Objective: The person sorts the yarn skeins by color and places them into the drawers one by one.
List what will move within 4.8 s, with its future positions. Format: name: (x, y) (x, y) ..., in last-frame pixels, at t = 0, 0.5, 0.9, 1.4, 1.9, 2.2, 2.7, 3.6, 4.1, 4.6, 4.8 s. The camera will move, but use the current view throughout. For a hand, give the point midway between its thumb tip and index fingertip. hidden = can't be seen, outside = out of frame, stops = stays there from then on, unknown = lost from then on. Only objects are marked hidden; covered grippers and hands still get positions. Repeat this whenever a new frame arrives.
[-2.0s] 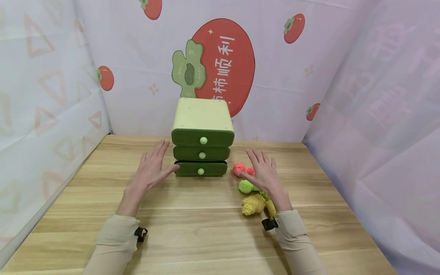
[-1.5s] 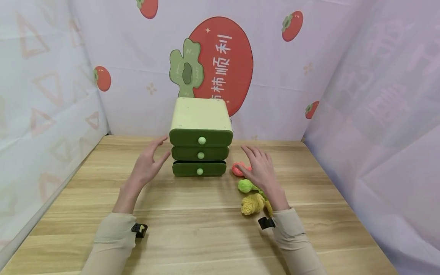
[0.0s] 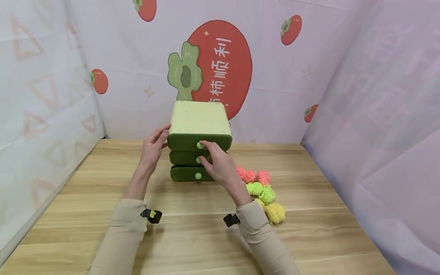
green top drawer with round knob: (199, 142) (199, 142) (199, 145) (198, 146) (200, 146) (200, 145) (199, 145) (200, 151) (200, 156) (200, 162) (200, 164)
right hand: (199, 151) (199, 151) (198, 153) (197, 152) (198, 150) (199, 150) (199, 150) (200, 158) (200, 164) (200, 176) (200, 180)

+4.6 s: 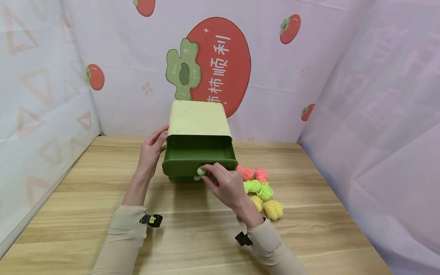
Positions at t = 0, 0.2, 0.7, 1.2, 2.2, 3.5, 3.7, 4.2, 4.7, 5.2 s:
right hand: (201, 174) (201, 178) (201, 182) (212, 179) (241, 161) (236, 162) (236, 162) (237, 168) (239, 173) (239, 171)

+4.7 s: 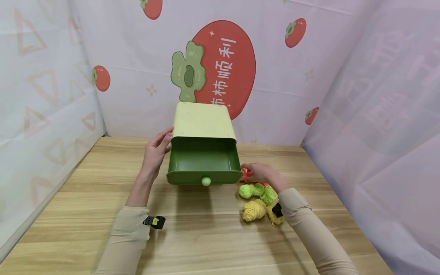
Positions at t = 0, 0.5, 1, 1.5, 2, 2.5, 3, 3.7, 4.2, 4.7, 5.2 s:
coral pink yarn skein: (246, 174) (247, 173) (247, 171) (248, 165) (247, 158) (245, 144) (228, 139) (207, 144) (199, 147) (209, 165) (209, 165)
right hand: (242, 175) (243, 174) (243, 169) (245, 164) (248, 156) (246, 143) (229, 139) (207, 143) (198, 147) (197, 149) (212, 147)

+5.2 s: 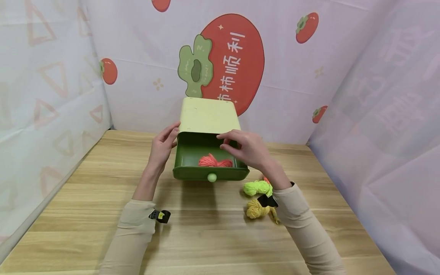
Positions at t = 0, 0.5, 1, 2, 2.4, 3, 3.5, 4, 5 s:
coral pink yarn skein: (266, 180) (266, 180) (266, 180) (266, 180) (266, 180) (266, 180) (271, 176) (270, 175) (270, 169)
right hand: (219, 144) (235, 144) (244, 146) (253, 157) (258, 160) (265, 167) (269, 174) (267, 175) (268, 166)

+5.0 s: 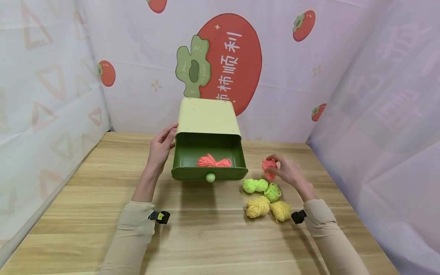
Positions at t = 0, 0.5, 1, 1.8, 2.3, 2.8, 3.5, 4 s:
coral pink yarn skein: (269, 168) (266, 162) (264, 155) (259, 146) (244, 139) (225, 142) (202, 145) (202, 145)
right hand: (267, 165) (264, 159) (262, 153) (257, 145) (243, 139) (225, 143) (218, 145) (225, 152)

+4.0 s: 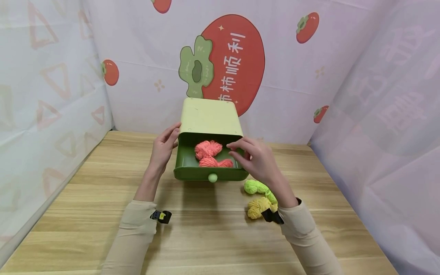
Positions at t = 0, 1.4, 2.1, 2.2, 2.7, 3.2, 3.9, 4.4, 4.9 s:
green top drawer with round knob: (211, 162) (211, 162) (211, 158) (211, 157) (211, 153) (211, 147) (211, 142) stops
right hand: (228, 153) (211, 182) (209, 176) (209, 174) (209, 166) (210, 156) (210, 146) (209, 144) (208, 151)

